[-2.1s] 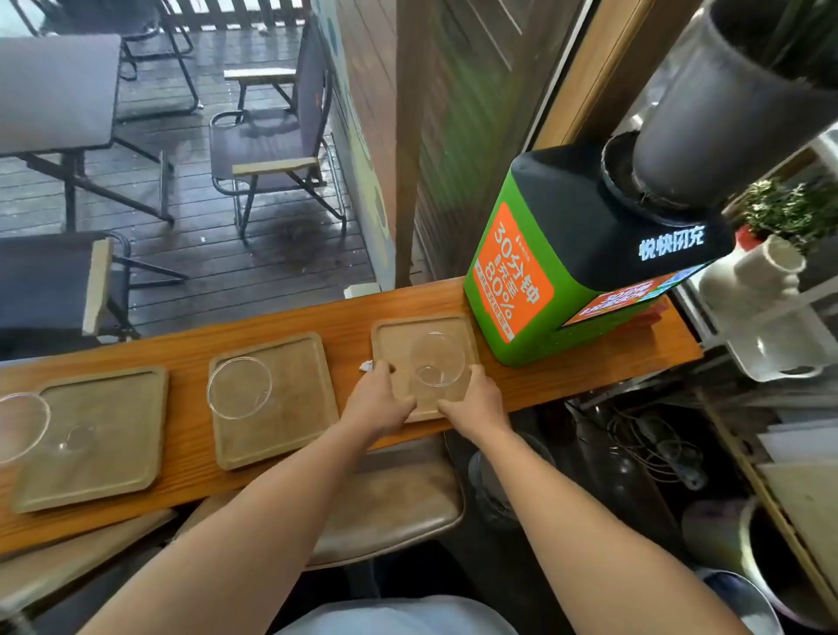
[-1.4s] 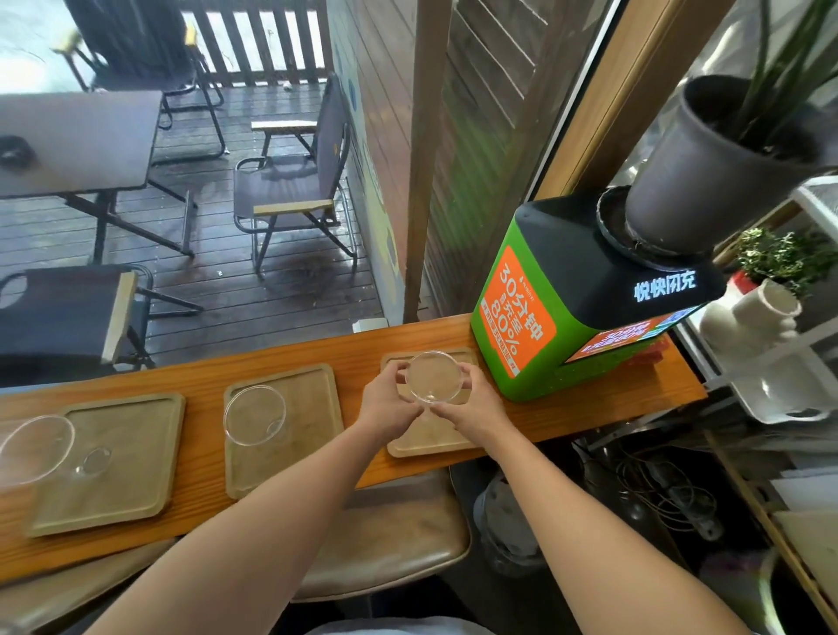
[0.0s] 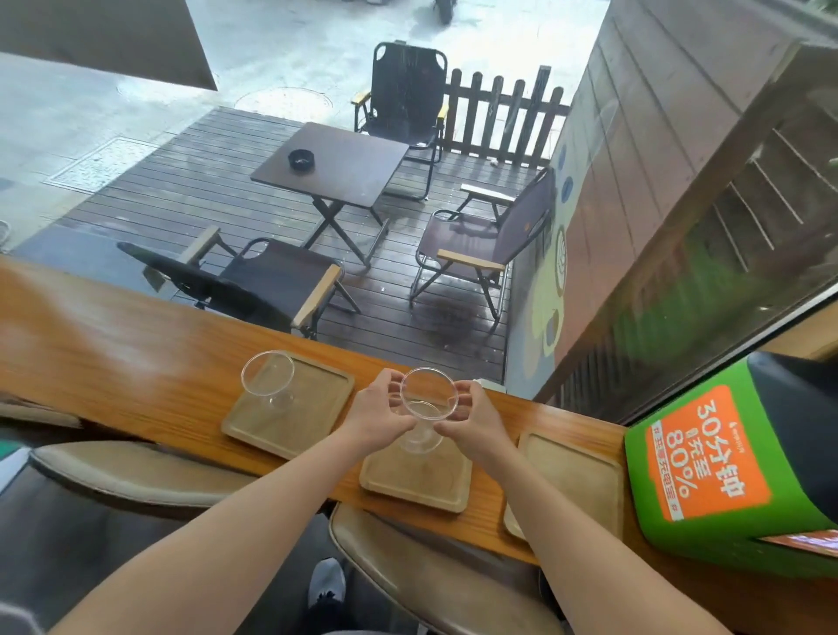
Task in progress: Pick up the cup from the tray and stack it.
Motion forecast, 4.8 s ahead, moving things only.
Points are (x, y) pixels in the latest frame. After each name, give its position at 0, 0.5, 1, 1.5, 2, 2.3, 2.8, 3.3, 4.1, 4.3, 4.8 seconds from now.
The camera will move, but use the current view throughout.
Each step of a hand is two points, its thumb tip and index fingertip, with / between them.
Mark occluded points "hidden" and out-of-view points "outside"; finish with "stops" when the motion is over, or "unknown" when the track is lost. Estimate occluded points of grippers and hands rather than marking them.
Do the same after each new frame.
clear plastic cup: (427, 402) (419, 418) (420, 427) (417, 428) (418, 430) (417, 428) (401, 391) (326, 331) (262, 339) (265, 352) (272, 369)
clear plastic cup: (419, 436) (419, 436) (418, 432) (416, 432) (416, 434) (415, 431) (398, 394) (324, 336) (260, 345) (264, 357) (271, 371)
left hand: (420, 421)/(410, 383) (406, 432)/(399, 397) (403, 441)/(401, 406) (389, 438)/(388, 389) (384, 466)/(377, 425) (402, 450)/(403, 407) (388, 412)/(390, 376) (318, 349)/(313, 317) (256, 351)/(252, 331) (261, 363)/(257, 343) (267, 383)/(268, 360)
right hand: (427, 426)/(448, 388) (422, 439)/(436, 402) (420, 446)/(432, 413) (430, 446)/(459, 402) (421, 466)/(450, 422) (410, 451)/(434, 416) (390, 414)/(414, 382) (314, 354)/(341, 329) (250, 359)/(280, 334) (250, 371)/(277, 344) (261, 387)/(275, 359)

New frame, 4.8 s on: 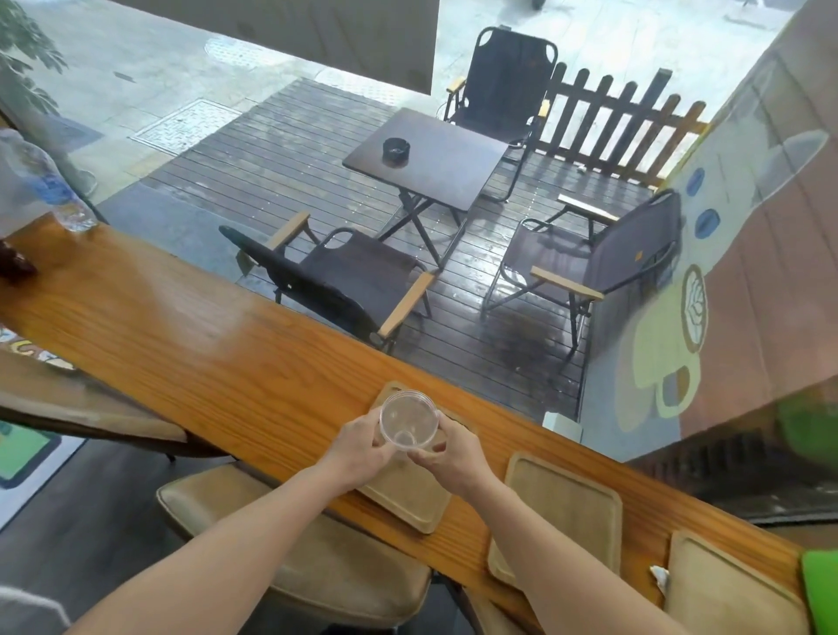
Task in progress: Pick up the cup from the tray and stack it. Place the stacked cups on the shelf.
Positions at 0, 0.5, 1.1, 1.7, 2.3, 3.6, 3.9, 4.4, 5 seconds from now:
clear plastic cup: (409, 422) (409, 426) (428, 432) (727, 586) outside hidden hidden outside outside
clear plastic cup: (409, 424) (409, 429) (428, 435) (727, 593) outside hidden hidden outside outside
clear plastic cup: (407, 429) (408, 433) (428, 439) (722, 599) outside hidden hidden outside outside
left hand: (404, 439)/(401, 407) (397, 453)/(387, 407) (422, 465)/(415, 416) outside/(707, 560) unknown
right hand: (402, 447)/(415, 412) (406, 461)/(441, 409) (413, 465)/(438, 421) outside/(755, 597) unknown

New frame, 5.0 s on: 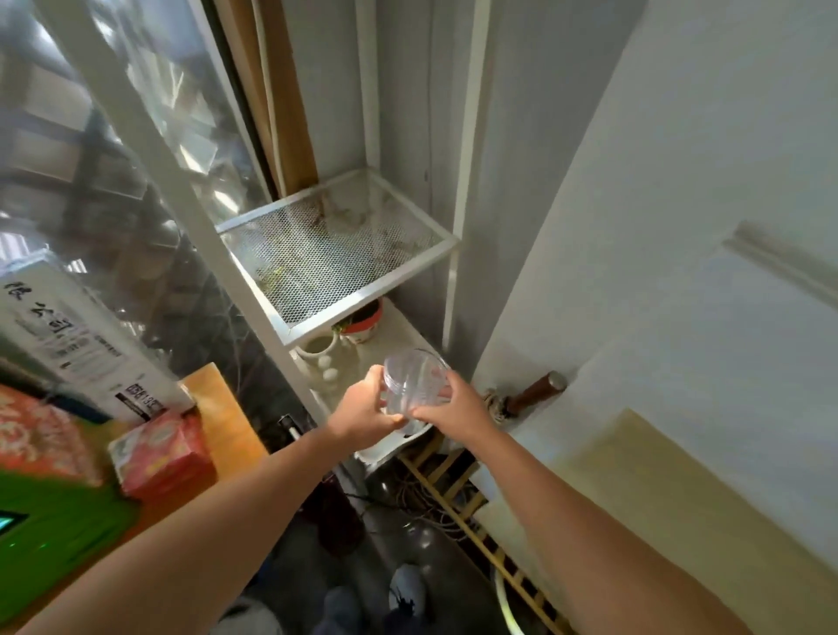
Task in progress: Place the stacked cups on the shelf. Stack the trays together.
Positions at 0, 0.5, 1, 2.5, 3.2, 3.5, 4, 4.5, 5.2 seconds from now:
clear plastic cup: (414, 385) (396, 385) (392, 387) (392, 393) (392, 393) hidden hidden hidden hidden
clear plastic cup: (412, 389) (396, 387) (392, 388) (389, 403) hidden hidden hidden hidden hidden
clear plastic cup: (412, 394) (396, 389) (392, 390) (388, 406) hidden hidden hidden hidden hidden
left hand: (412, 417)/(398, 378) (400, 410)/(383, 378) (399, 401)/(381, 376) (359, 441)/(349, 429) outside outside outside outside outside
right hand: (405, 411)/(428, 370) (399, 412)/(411, 374) (393, 406)/(404, 376) (397, 423)/(406, 418) outside outside outside outside outside

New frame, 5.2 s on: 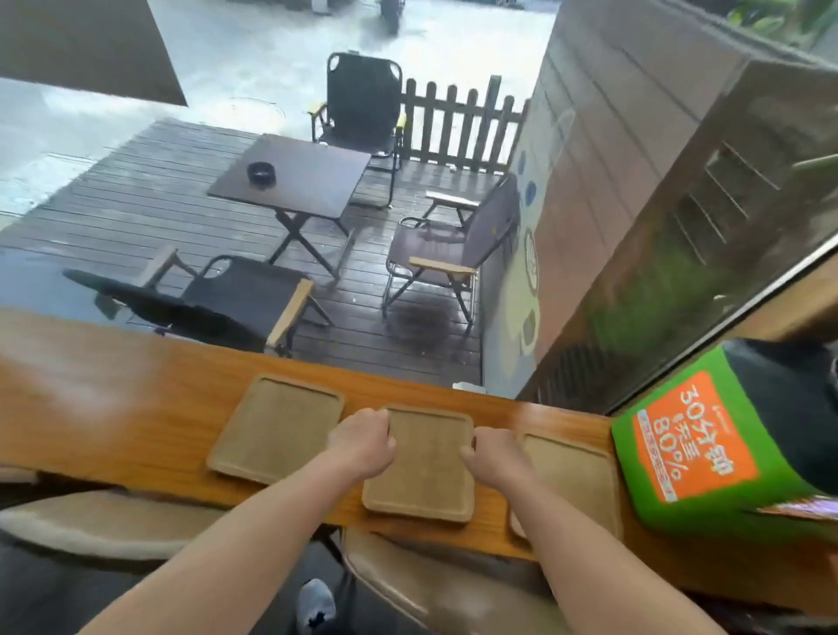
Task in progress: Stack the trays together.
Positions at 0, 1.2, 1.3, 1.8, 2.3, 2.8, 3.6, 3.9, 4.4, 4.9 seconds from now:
square wooden tray: (422, 462) (421, 461) (420, 466) (394, 450) (306, 430) (286, 426) (280, 432) stops
left hand: (390, 431)/(383, 431) (393, 455)/(365, 452) (391, 453)/(364, 456) (368, 430)/(349, 438) (276, 405)/(255, 414) (255, 409)/(245, 413) (238, 417)/(235, 428) (237, 413)/(236, 425) (236, 418)/(230, 428) (226, 424)/(227, 424)
right hand: (462, 444)/(470, 454) (446, 464)/(476, 464) (447, 462)/(477, 469) (429, 439)/(453, 448) (343, 423)/(369, 436) (317, 430)/(331, 440) (309, 429)/(326, 445) (307, 430)/(324, 442) (308, 437)/(326, 446) (305, 432)/(334, 438)

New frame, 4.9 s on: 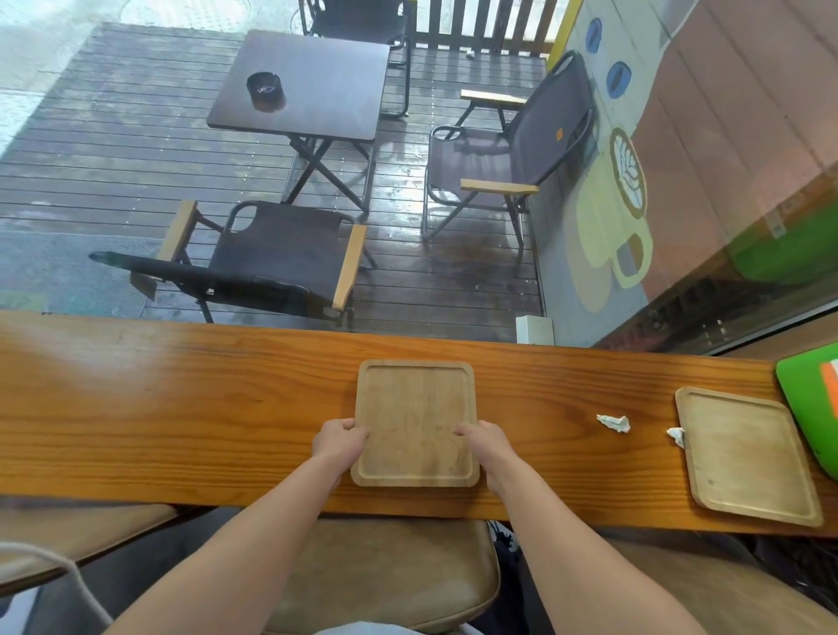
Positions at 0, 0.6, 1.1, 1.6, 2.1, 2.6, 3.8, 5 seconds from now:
square wooden tray: (748, 456) (748, 456) (748, 456) (748, 456) (748, 456) (744, 456) (613, 410) (424, 415)
left hand: (363, 426)/(356, 422) (427, 409)/(413, 387) (638, 432)/(625, 422) (731, 454)/(710, 448) (722, 453)/(701, 442) (714, 458)/(678, 457) (596, 408)/(557, 409) (380, 411)/(363, 421)
right hand: (456, 426)/(477, 423) (519, 416)/(525, 414) (718, 460)/(708, 460) (809, 487)/(801, 485) (798, 490)/(808, 484) (786, 476)/(807, 487) (662, 413)/(660, 428) (461, 420)/(479, 427)

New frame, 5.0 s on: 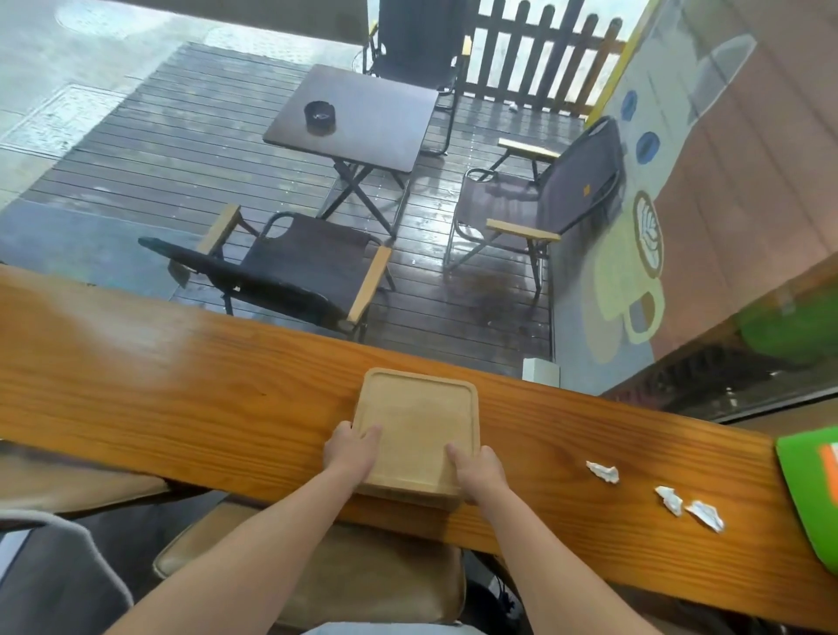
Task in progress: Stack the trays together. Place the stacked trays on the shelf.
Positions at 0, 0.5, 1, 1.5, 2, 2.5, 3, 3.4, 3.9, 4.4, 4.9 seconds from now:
square wooden tray: (410, 496) hidden hidden hidden hidden hidden hidden outside outside outside outside
square wooden tray: (416, 432) (409, 438) (409, 440) (407, 440) (406, 437) (416, 448) outside outside outside outside outside
left hand: (374, 421)/(358, 429) (360, 440)/(345, 440) (355, 443)/(353, 449) (357, 437)/(358, 448) (367, 421)/(342, 438) (397, 417)/(363, 425) (594, 625)/(537, 561) outside outside outside outside
right hand: (451, 442)/(468, 453) (444, 470)/(462, 460) (440, 470)/(457, 458) (443, 454)/(463, 458) (442, 438)/(472, 455) (450, 440)/(468, 463) outside outside unknown

